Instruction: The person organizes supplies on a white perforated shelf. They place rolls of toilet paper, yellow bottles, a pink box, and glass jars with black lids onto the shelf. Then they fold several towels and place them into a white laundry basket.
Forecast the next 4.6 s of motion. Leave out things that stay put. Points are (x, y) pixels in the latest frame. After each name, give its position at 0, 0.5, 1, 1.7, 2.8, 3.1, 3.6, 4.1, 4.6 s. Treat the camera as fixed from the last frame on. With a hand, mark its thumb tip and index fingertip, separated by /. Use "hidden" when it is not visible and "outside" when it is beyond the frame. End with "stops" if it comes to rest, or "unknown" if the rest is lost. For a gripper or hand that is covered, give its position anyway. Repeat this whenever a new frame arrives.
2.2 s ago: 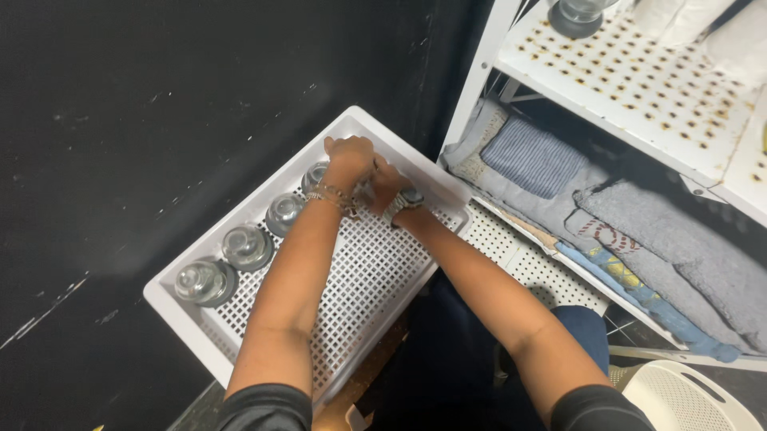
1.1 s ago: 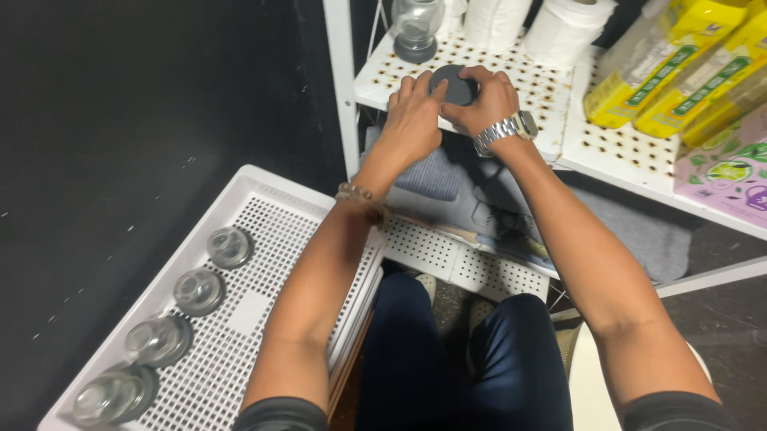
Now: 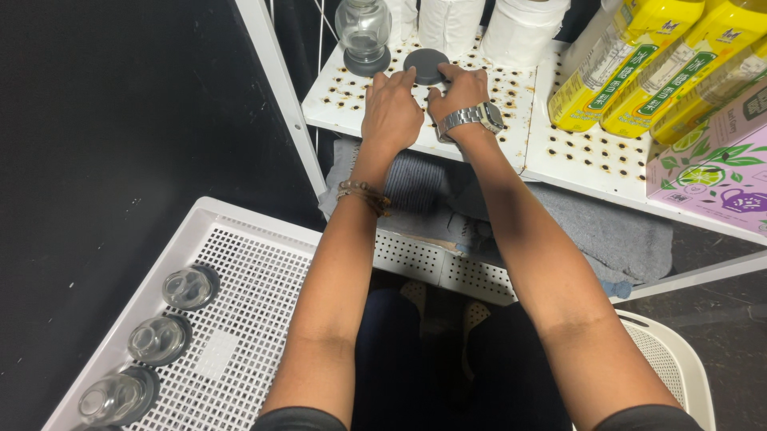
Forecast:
round black lid: (200, 286) (200, 286) (200, 286) (200, 286) (200, 286) (200, 286) (200, 286) (192, 289) (321, 217)
small clear glass jar: (186, 287) (186, 287) (186, 287) (251, 237) (439, 47) (437, 46) stops
left hand: (413, 98)/(417, 64) (405, 96)/(411, 70) (236, 246)/(225, 238) (241, 290)/(218, 251) (437, 105)/(424, 27) (394, 175)/(389, 135) (219, 318)/(213, 323) (200, 326)/(194, 323) (314, 266)/(288, 244)
right hand: (430, 91)/(437, 61) (436, 62)/(440, 44) (269, 287)/(256, 247) (245, 269)/(256, 216) (419, 60)/(441, 29) (434, 80)/(449, 65) (225, 311)/(209, 268) (178, 315)/(174, 249) (325, 252)/(324, 208)

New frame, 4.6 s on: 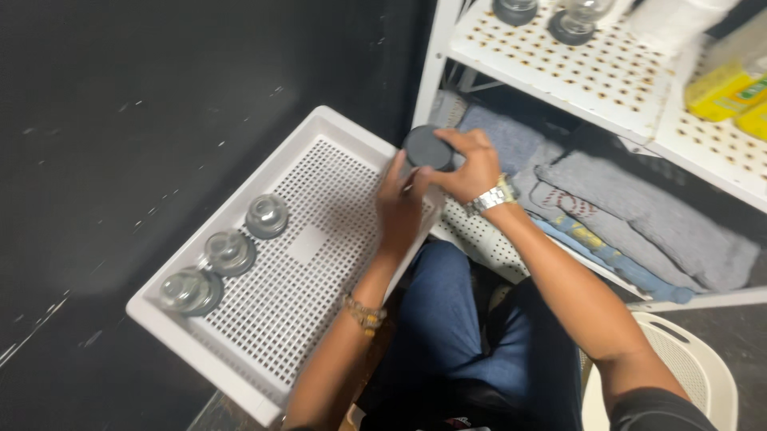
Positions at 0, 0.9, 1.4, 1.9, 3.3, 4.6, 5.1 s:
round black lid: (429, 148) (641, 61) (647, 59) (652, 55) hidden (651, 58) (651, 58)
round clear glass jar: (266, 213) (266, 213) (266, 213) (266, 213) (264, 210) (687, 34) (683, 30)
left hand: (428, 182)/(409, 158) (646, 75)/(633, 57) (626, 86)/(643, 55) (632, 82)/(654, 48) (300, 225)/(249, 233) (705, 63)/(674, 18) (687, 69)/(658, 26)
right hand: (424, 181)/(437, 140) (624, 70)/(644, 39) (624, 72)/(652, 60) (640, 63)/(664, 46) (272, 215)/(258, 182) (650, 45)/outside (688, 39)/(732, 2)

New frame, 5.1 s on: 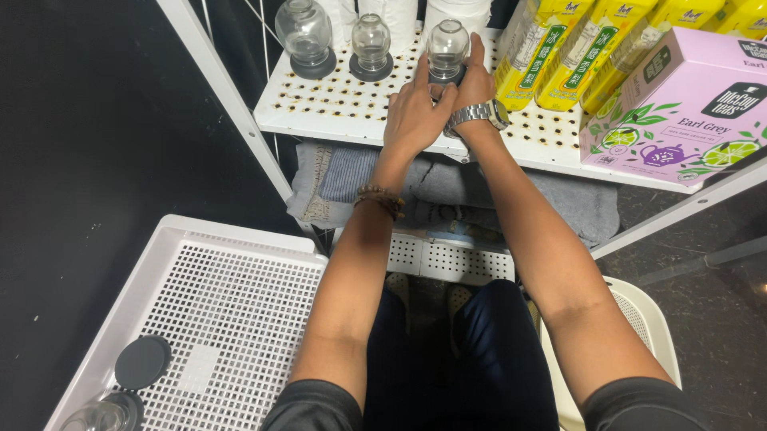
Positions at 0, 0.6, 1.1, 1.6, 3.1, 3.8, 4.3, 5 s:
round black lid: (143, 362) (143, 362) (143, 362) (143, 362) (304, 99) (295, 100) hidden hidden
round clear glass jar: (95, 419) (95, 419) (95, 419) (95, 419) (95, 419) (95, 419) (95, 419) (152, 364)
left hand: (458, 85)/(426, 51) (459, 84)/(418, 50) (413, 160)/(402, 136) (172, 373)/(144, 393) (323, 133)/(295, 110) (320, 148)/(288, 121) (194, 401)/(151, 413) (156, 393)/(116, 416)
right hand: (458, 52)/(478, 11) (437, 68)/(480, 13) (409, 151)/(406, 129) (194, 360)/(169, 332) (289, 117)/(303, 90) (295, 119)/(300, 90) (196, 326)/(206, 307) (135, 405)/(121, 352)

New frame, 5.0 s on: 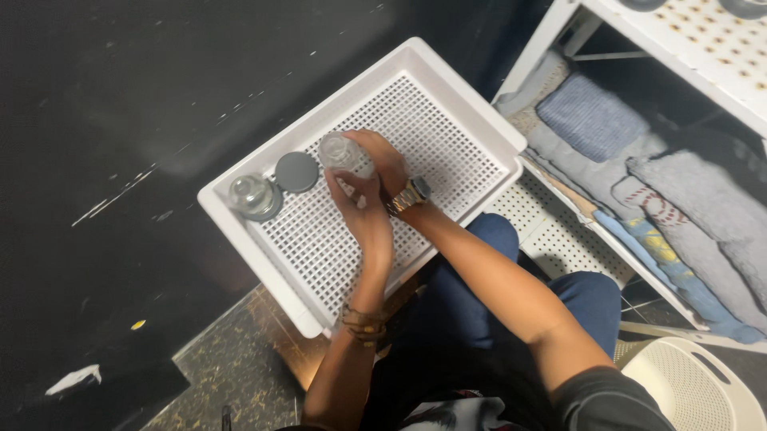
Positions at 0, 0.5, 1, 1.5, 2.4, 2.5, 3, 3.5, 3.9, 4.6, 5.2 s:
round black lid: (296, 171) (296, 171) (296, 171) (296, 171) (321, 195) (327, 198) (509, 124) (711, 39) (709, 15) (716, 25) (716, 25)
round clear glass jar: (344, 157) (634, 19) outside outside stops
left hand: (375, 175)/(324, 173) (618, 106)/(604, 41) (689, 26)/outside (632, 67)/(645, 10) (360, 235)/(348, 219) (361, 238)/(350, 221) (491, 197)/(514, 145) (640, 121)/(710, 48) (666, 80)/(716, 15) (533, 318)/(528, 311) (524, 320)/(522, 315)
right hand: (326, 177)/(342, 130) (611, 49)/(669, 16) outside outside (321, 224)/(293, 173) (320, 230)/(296, 178) (506, 148)/(509, 120) (692, 50)/(707, 29) (692, 39)/(705, 9) (515, 301)/(504, 300) (510, 312)/(513, 311)

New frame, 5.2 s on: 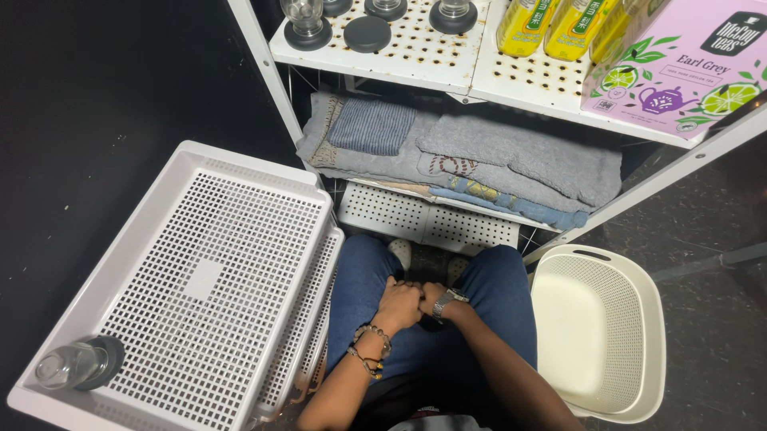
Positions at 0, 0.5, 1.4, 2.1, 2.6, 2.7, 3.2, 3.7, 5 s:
round black lid: (98, 360) (98, 360) (98, 360) (98, 360) (98, 360) (98, 360) (98, 360) (98, 360) (422, 56)
round clear glass jar: (68, 365) (68, 365) (88, 355) (315, 120) (380, 0) (380, 2) (376, 12) stops
left hand: (421, 314)/(418, 310) (387, 309)/(382, 276) (118, 398)/(53, 388) (315, 178)/(291, 115) (393, 60)/outside (394, 58)/outside (295, 207)/(292, 186) (144, 375)/(110, 362) (398, 119)/(415, 63)
right hand: (413, 312)/(421, 309) (384, 288)/(379, 279) (94, 385)/(73, 332) (322, 144)/(338, 99) (367, 23)/outside (367, 21)/outside (360, 107)/(370, 91) (184, 321)/(166, 295) (415, 85)/(425, 52)

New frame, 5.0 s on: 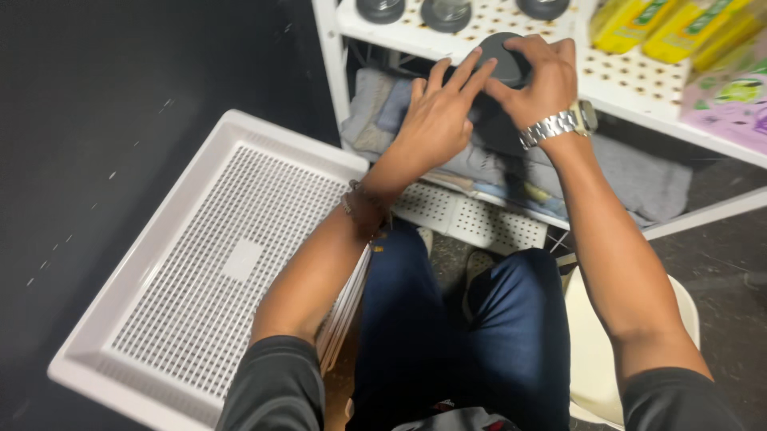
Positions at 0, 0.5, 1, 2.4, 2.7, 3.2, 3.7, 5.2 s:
round black lid: (503, 59) (528, 54) (528, 54) (528, 54) (528, 54) (528, 54) (528, 54) hidden
plain gray towel: (629, 174) (629, 174) (629, 174) (629, 174) (638, 184) (614, 187) (510, 321) (515, 311)
left hand: (462, 124)/(495, 67) (475, 139)/(496, 85) (460, 328)/(457, 289) (530, 218)/(513, 208) (561, 147)/(519, 178) (541, 171)/(490, 183) (443, 368)/(439, 381) (439, 262)/(423, 245)
right hand: (487, 89)/(505, 54) (523, 127)/(539, 107) (542, 357)/(572, 340) (592, 274)/(598, 264) (678, 203)/(625, 219) (665, 228)/(656, 234) (580, 401)/outside (626, 286)/(648, 276)

